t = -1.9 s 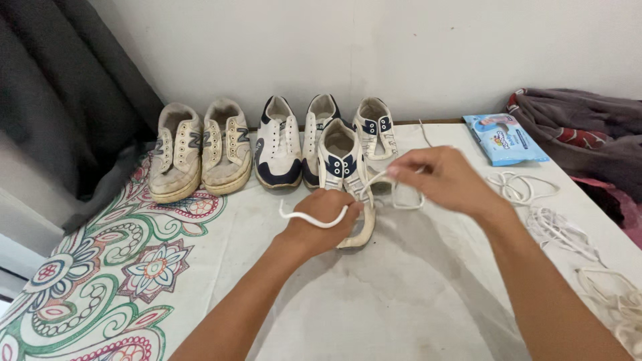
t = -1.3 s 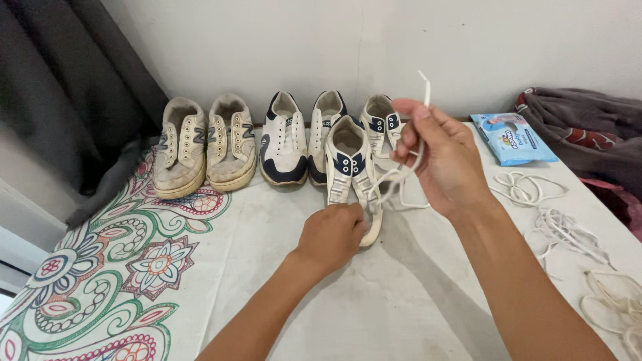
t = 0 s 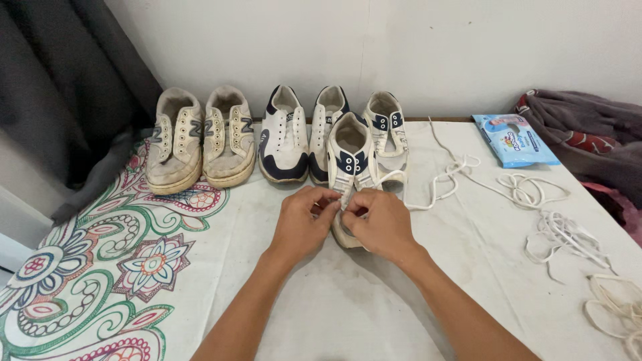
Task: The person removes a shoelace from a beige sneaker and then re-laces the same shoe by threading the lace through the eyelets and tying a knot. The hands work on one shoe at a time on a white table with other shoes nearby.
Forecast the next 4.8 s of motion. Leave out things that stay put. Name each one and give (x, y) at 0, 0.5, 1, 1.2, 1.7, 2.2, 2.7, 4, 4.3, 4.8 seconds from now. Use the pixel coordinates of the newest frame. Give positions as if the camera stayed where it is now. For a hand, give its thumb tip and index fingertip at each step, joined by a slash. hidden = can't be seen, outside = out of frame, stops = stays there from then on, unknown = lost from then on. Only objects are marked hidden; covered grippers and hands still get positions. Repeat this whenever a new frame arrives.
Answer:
white shoelace: (386, 178) (383, 180) (382, 180) (384, 181) (384, 180) (386, 179) (362, 210) (332, 195) (346, 202) (362, 203)
left hand: (337, 204)/(337, 197) (336, 206)/(337, 197) (335, 203)/(337, 195) (335, 204)/(338, 196) (336, 204)/(338, 198) (337, 196)/(337, 196) (339, 191)/(335, 197) (209, 80)/(220, 93) (269, 126)/(250, 129) (334, 190)/(330, 196)
right hand: (346, 216)/(352, 217) (345, 213)/(353, 218) (345, 218)/(354, 220) (345, 216)/(354, 218) (343, 211)/(351, 214) (340, 204)/(347, 207) (334, 217)/(345, 185) (329, 241)/(341, 197) (334, 233)/(360, 198) (355, 215)/(388, 206)

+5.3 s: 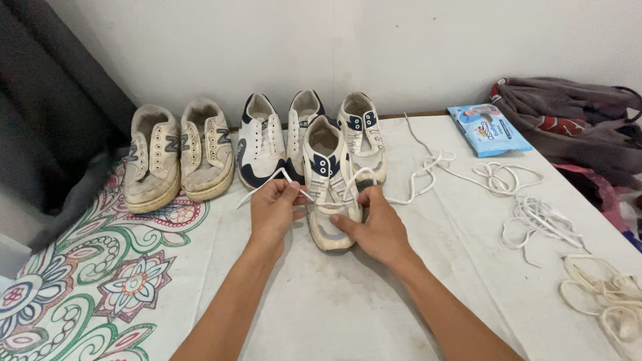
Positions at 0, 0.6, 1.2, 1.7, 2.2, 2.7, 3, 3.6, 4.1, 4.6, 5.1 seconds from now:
white shoelace: (339, 205) (348, 191) (349, 201) (350, 197) (350, 194) (352, 193) (354, 191) (354, 186) (358, 185) (353, 191) (353, 190)
left hand: (296, 184)/(299, 189) (329, 215)/(320, 195) (327, 222)/(329, 219) (335, 224)/(336, 219) (345, 216)/(340, 216) (337, 218)/(337, 214) (343, 220)/(341, 216) (347, 212)/(336, 214) (344, 217)/(337, 211) (347, 227)/(329, 219) (335, 223)/(333, 223)
right hand: (331, 220)/(360, 205) (354, 183)/(354, 174) (348, 211)/(359, 192) (349, 211)/(357, 193) stops

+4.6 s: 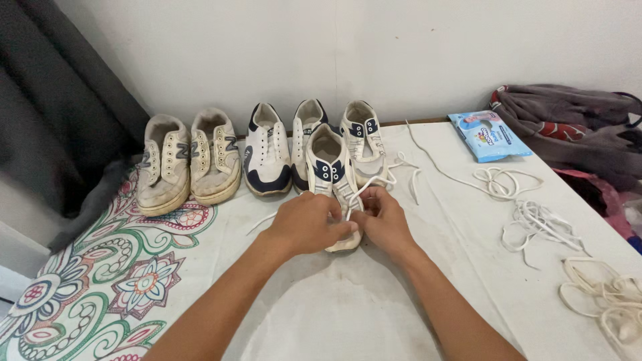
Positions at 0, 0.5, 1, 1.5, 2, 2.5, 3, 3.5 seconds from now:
white shoelace: (355, 196) (356, 195) (351, 223) (350, 222) (327, 211) (330, 209) (342, 202) (361, 81)
left hand: (349, 230)/(332, 223) (338, 227)/(336, 227) (313, 197)/(318, 185) (312, 210)/(304, 208) (212, 126)/(210, 122) (222, 113)/(223, 105) (288, 60)/(261, 27) outside
right hand: (355, 214)/(356, 199) (354, 216)/(356, 201) (355, 215)/(359, 198) (352, 216)/(357, 197) (349, 214)/(356, 198) (355, 210)/(356, 188) (384, 86)/(372, 98) outside/(357, 5)

